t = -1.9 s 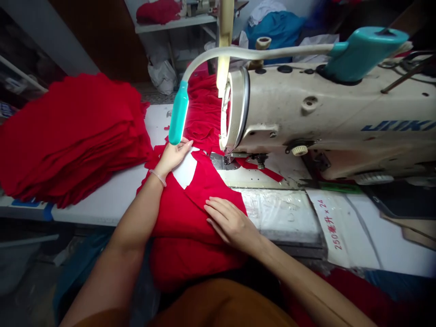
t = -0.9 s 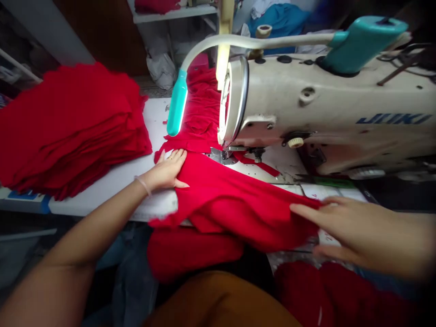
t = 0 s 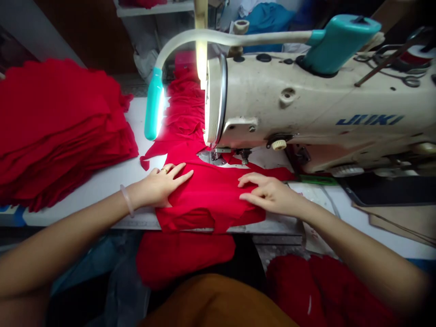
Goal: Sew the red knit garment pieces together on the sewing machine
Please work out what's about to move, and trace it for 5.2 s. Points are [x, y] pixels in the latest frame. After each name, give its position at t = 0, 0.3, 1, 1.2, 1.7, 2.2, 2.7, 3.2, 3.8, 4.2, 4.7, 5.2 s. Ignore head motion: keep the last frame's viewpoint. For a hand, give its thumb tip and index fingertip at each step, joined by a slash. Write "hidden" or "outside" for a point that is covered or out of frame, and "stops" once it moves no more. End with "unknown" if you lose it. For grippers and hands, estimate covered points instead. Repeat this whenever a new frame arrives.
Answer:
red knit garment piece: hidden hidden hidden hidden hidden hidden hidden hidden [181, 265] [167, 266] [158, 202] [186, 178]
small stack of red knit pieces: [184, 256] [184, 256] [186, 257] [183, 264] [153, 281] [148, 289] [160, 281] [169, 273] [167, 278] [168, 263] stops
left hand: [174, 203]/[193, 172] [196, 193]/[196, 162] [186, 279]/[192, 256] [188, 248]/[182, 235] [159, 279]/[155, 260] [151, 285]/[150, 271] [174, 287]/[172, 257] [183, 269]/[178, 244] [181, 258]/[175, 237] [161, 232]/[161, 232] [170, 177]/[174, 177] [209, 154]/[207, 158]
right hand: [237, 194]/[252, 205] [240, 150]/[237, 156] [218, 270]/[211, 258] [210, 278]/[205, 255] [190, 308]/[180, 290] [183, 304]/[171, 292] [208, 286]/[204, 283] [210, 268]/[213, 261] [197, 263]/[193, 263] [192, 255]/[195, 253] [194, 231]/[176, 224] [220, 187]/[214, 187]

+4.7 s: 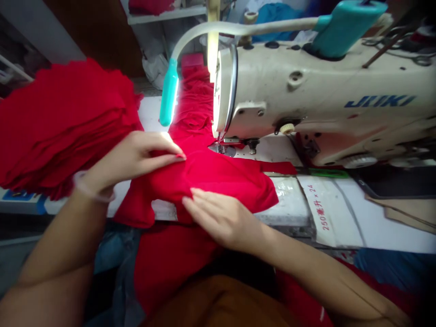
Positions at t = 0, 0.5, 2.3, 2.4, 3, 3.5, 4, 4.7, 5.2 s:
red knit garment panel with straps: [230, 180] [224, 190] [231, 169] [231, 169] [229, 176] [229, 187] [226, 181] [227, 189] [227, 187]
red knit garment piece: [170, 186] [194, 171] [192, 154] [192, 155] [194, 163] [193, 176] [199, 168] [186, 167] [197, 174]
left hand: [182, 163]/[185, 164] [217, 148]/[215, 152] [210, 156]/[217, 157] [210, 156]/[217, 158] [213, 162]/[219, 158] [216, 168]/[220, 164] [202, 187]/[201, 183] [154, 193]/[146, 194] [195, 188]/[201, 185]
right hand: [204, 213]/[187, 207] [228, 179]/[222, 179] [371, 171]/[356, 163] [373, 172]/[362, 161] [234, 157]/[236, 156] [233, 166]/[226, 152] [248, 182]/[228, 174] [215, 231]/[202, 223] [206, 233]/[196, 226]

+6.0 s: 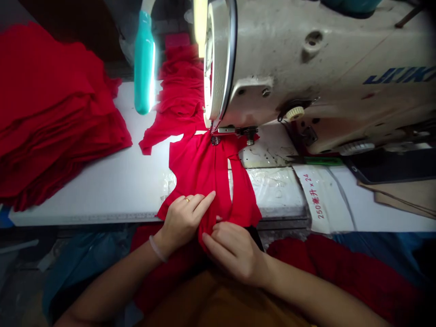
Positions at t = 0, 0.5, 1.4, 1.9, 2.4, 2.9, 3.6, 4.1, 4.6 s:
red knit garment panel with straps: [225, 184] [226, 181] [225, 169] [226, 167] [227, 163] [228, 167] [227, 166] [224, 169] [220, 166]
red knit garment piece: [194, 177] [196, 177] [197, 161] [195, 153] [192, 149] [193, 156] [192, 158] [190, 158] [189, 150]
left hand: [207, 210]/[211, 199] [203, 205]/[214, 201] [200, 189]/[216, 181] [196, 164]/[213, 156] [205, 173]/[208, 164] [212, 181]/[215, 180] [218, 188]/[221, 185] [212, 190]/[221, 185] [207, 171]/[218, 166]
right hand: [209, 241]/[204, 242] [226, 213]/[222, 210] [225, 180]/[220, 165] [259, 177]/[257, 186] [212, 223]/[214, 197] [209, 227]/[210, 205] [205, 229]/[201, 213] [237, 163]/[229, 157] [223, 167]/[217, 158]

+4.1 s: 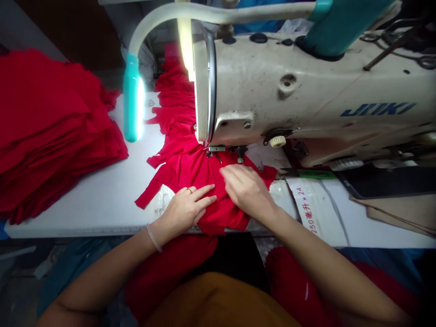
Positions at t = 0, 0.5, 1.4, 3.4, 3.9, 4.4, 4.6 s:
red knit garment panel with straps: [217, 183] [213, 180] [215, 171] [180, 119] [177, 126] stops
red knit garment piece: [184, 171] [183, 162] [180, 158] [173, 126] hidden hidden hidden
red knit garment panel with straps: hidden hidden hidden hidden hidden [136, 172] [170, 192]
left hand: [206, 203]/[215, 198] [201, 184]/[212, 178] [197, 166]/[189, 173] [196, 135]/[195, 125] unknown
right hand: [230, 176]/[223, 169] [217, 180]/[211, 170] [228, 164]/[227, 165] unknown

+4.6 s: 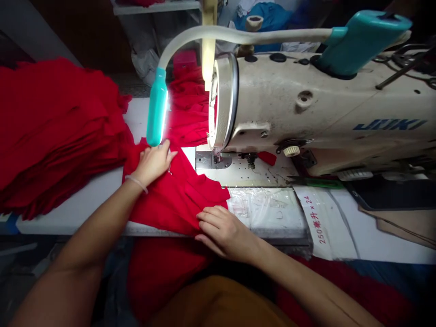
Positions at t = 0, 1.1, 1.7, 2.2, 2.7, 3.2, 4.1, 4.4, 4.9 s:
red knit garment panel with straps: [176, 195] [239, 225] [216, 202] [222, 202] [222, 204] [222, 204] [222, 204] [222, 204] [231, 201]
red knit garment piece: hidden hidden hidden hidden [191, 262] [194, 261] [180, 256] [170, 271] [183, 199]
left hand: [178, 156]/[175, 149] [179, 209]/[181, 167] [183, 210]/[195, 173] [195, 208]/[200, 184] unknown
right hand: [196, 236]/[198, 231] [288, 248]/[298, 234] [234, 217]/[249, 226] [237, 254]/[231, 250] [215, 256]/[210, 246] [214, 242]/[210, 239] [211, 244]/[206, 234] [210, 265]/[194, 266] [222, 202]/[215, 203]

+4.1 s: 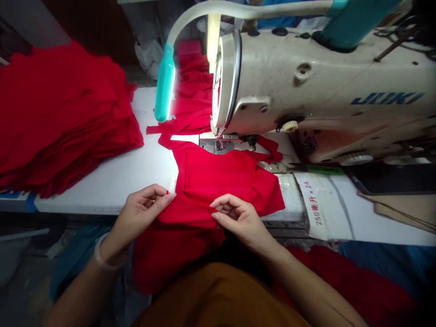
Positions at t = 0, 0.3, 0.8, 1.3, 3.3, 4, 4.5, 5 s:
red knit garment panel with straps: [225, 177] [225, 177] [233, 182] [236, 179] [231, 165] [226, 164] [229, 175] [229, 175]
red knit garment piece: [184, 225] [175, 236] [187, 181] [187, 176] [184, 153] [182, 150] [185, 180] [184, 177]
left hand: [173, 195]/[168, 202] [163, 199]/[163, 205] [214, 150]/[212, 152] [216, 151]/[212, 151] [210, 152]/[217, 154] [207, 146]/[214, 148] [213, 162]/[218, 158] [211, 164]/[217, 161]
right hand: [212, 216]/[208, 209] [211, 232]/[197, 233] [224, 183]/[217, 184] [224, 183]/[218, 184] [395, 167]/[390, 162] [237, 177]/[234, 162] [230, 159]/[227, 151] [229, 167]/[219, 165]

